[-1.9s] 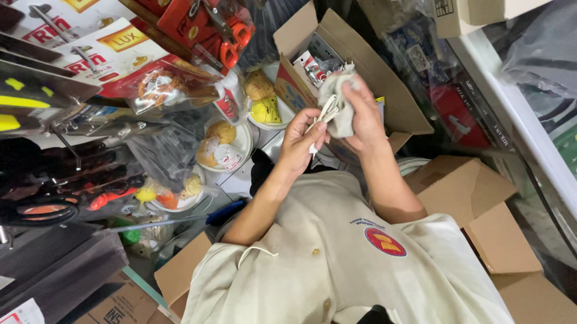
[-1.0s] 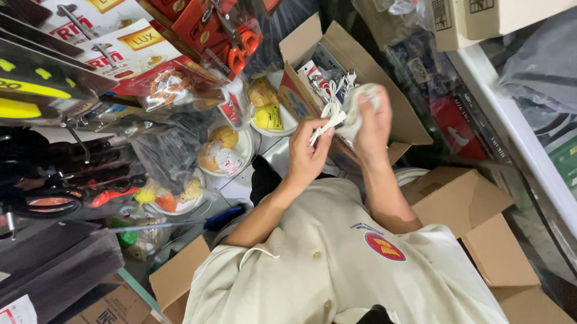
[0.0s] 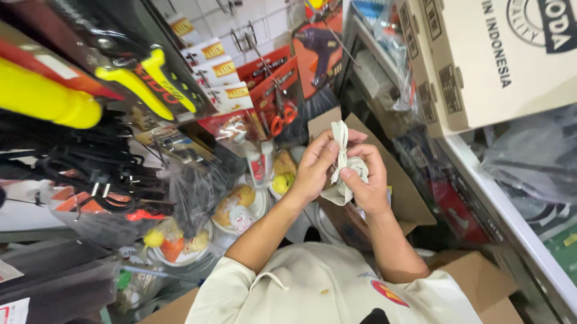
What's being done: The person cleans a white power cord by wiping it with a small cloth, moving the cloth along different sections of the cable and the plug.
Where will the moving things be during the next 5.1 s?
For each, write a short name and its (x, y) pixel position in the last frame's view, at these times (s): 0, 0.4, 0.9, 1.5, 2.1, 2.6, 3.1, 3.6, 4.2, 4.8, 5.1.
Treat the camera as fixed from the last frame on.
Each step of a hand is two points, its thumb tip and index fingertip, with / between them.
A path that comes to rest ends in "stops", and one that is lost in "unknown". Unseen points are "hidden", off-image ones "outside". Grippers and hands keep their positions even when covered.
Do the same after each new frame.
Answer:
small off-white cloth: (348, 180) (353, 128) (367, 14) (365, 100) (364, 138) (358, 192) (376, 190) hidden hidden (338, 193) (365, 167)
bundled white power cord: (340, 147) (349, 64) outside outside hidden hidden hidden hidden hidden hidden hidden
bundled white power cord: hidden hidden hidden hidden hidden (351, 162) (351, 162) (351, 162) (344, 165) (331, 157) (333, 159)
left hand: (334, 144)/(351, 139) (342, 64)/(360, 69) outside outside (362, 168)/(350, 111) (355, 198)/(353, 176) (346, 211)/(344, 192) (336, 212)/(334, 196) (339, 215)/(339, 202) (330, 177)/(331, 166) (330, 180)/(335, 173)
right hand: (342, 171)/(350, 154) (336, 122)/(358, 96) outside outside (365, 141)/(361, 117) (354, 193)/(359, 181) (365, 185)/(371, 189) (344, 180)/(353, 176) (345, 178)/(354, 176) (333, 197)/(333, 181) (372, 170)/(376, 157)

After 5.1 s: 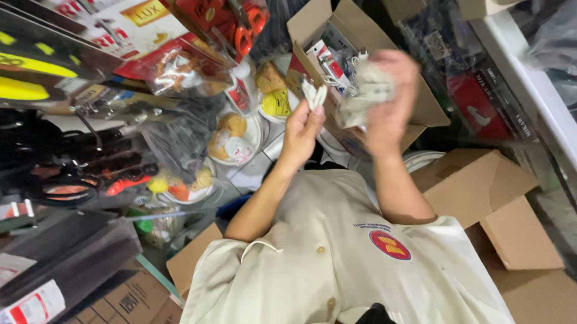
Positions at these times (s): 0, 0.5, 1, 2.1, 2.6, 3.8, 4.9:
small off-white cloth: (366, 92) (372, 92) (361, 107) (326, 129) (330, 118) (327, 116) (314, 132)
bundled white power cord: (314, 96) (328, 118) (324, 144) (285, 149) (282, 147) (300, 139) (279, 125)
left hand: (321, 108)/(327, 95) (326, 125)/(330, 115) (319, 135)/(323, 113) (302, 128)/(306, 110) (304, 127)/(300, 118) (315, 124)/(323, 122) (294, 114)/(301, 99)
right hand: (376, 95)/(381, 73) (377, 85)/(381, 68) (370, 96)/(373, 84) (310, 125)/(321, 117) (329, 112)/(326, 100) (321, 116)/(319, 97) (311, 127)/(310, 113)

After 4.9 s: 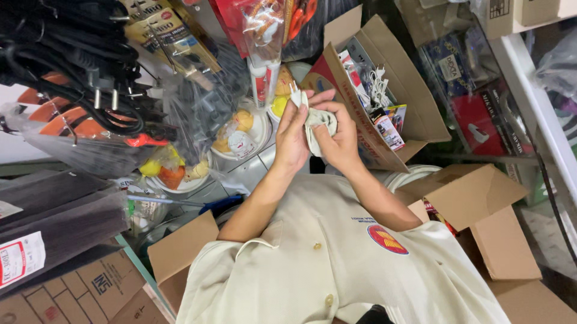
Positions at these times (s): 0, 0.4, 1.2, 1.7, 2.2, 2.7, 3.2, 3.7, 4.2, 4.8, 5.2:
small off-white cloth: (319, 128) (315, 139) (332, 119) (315, 127) (341, 123) (329, 125) (347, 114) (358, 111) (352, 133) (321, 132) (314, 120)
bundled white power cord: (299, 99) (291, 101) (298, 105) (292, 106) (298, 113) (298, 110) (308, 116) (297, 110) (308, 101) (303, 120) (319, 79)
left hand: (302, 106)/(311, 92) (292, 99)/(299, 84) (309, 110)/(316, 110) (302, 108)/(307, 107) (311, 114)/(311, 106) (316, 116)/(317, 111) (319, 119)/(318, 116) (309, 117)/(306, 117) (315, 120)/(315, 113) (299, 134)/(302, 133) (298, 127)/(288, 91)
right hand: (316, 122)/(318, 108) (313, 139)/(324, 113) (328, 117)/(332, 105) (322, 128)/(319, 111) (340, 125)/(345, 105) (335, 125)/(329, 107) (351, 99)/(343, 95) (357, 104)/(352, 95) (350, 118)/(351, 94) (309, 130)/(303, 105) (319, 99)/(318, 92)

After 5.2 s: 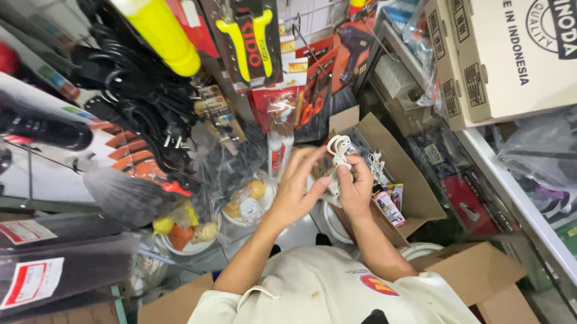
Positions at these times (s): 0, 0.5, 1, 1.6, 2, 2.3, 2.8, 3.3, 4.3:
small off-white cloth: (335, 182) (350, 151) (404, 61) outside outside outside (393, 13) (363, 122) (416, 143)
bundled white power cord: (340, 153) (347, 104) outside outside outside outside outside hidden hidden
left hand: (328, 180)/(322, 155) (347, 120)/(343, 116) (407, 63)/(414, 2) outside outside outside (379, 56)/outside (359, 116)/(365, 93) (388, 157)/(385, 144)
right hand: (340, 166)/(339, 162) (343, 145)/(360, 133) (396, 55)/(412, 34) outside outside outside outside (364, 127)/(362, 107) (408, 143)/(414, 135)

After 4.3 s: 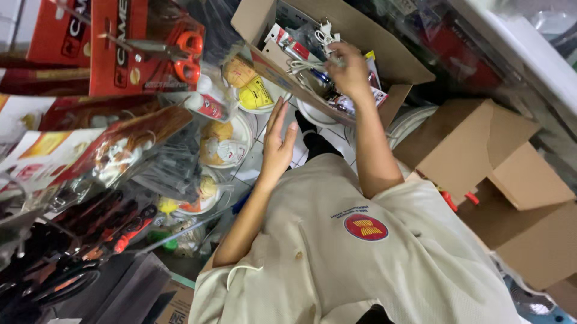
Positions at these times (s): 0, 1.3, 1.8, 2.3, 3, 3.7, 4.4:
small off-white cloth: (336, 61) (312, 133) (301, 138) (311, 168) (294, 159) (300, 174) (330, 141)
bundled white power cord: (308, 66) (255, 106) (278, 134) (289, 146) (276, 151) (276, 155) (289, 157)
left hand: (295, 125)/(287, 103) (258, 116)/(268, 112) (281, 144)/(280, 138) (286, 152)/(300, 142) (278, 158)/(274, 149) (269, 161)/(263, 150) (282, 161)/(281, 151)
right hand: (326, 65)/(330, 49) (298, 122)/(294, 117) (291, 129)/(293, 120) (319, 166)/(310, 143) (282, 160)/(289, 148) (282, 170)/(284, 164) (320, 135)/(322, 126)

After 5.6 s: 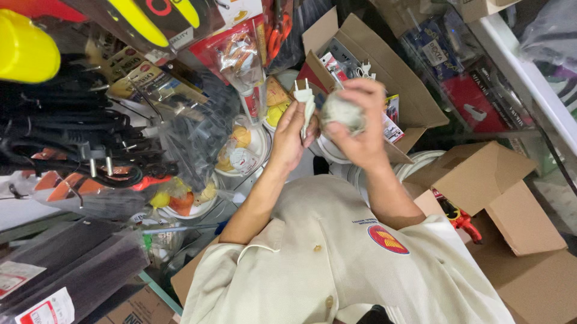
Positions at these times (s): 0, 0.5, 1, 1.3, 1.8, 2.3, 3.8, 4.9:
small off-white cloth: (342, 112) (339, 109) (344, 110) (338, 129) (360, 115) (353, 121) (342, 132) (344, 126)
bundled white power cord: (306, 105) (314, 104) (317, 107) (331, 123) (320, 114) (323, 117) (326, 116) (330, 124)
left hand: (301, 107)/(314, 111) (316, 117)/(313, 124) (318, 118)/(318, 123) (327, 132)/(325, 121) (317, 122)/(320, 122) (299, 111)/(326, 109) (317, 124)/(319, 125) (322, 129)/(320, 127)
right hand: (330, 122)/(343, 97) (326, 107)/(335, 98) (335, 101)/(341, 89) (332, 110)/(330, 97) (366, 88)/(359, 87) (342, 108)/(344, 100) (341, 111)/(344, 98) (336, 111)/(338, 102)

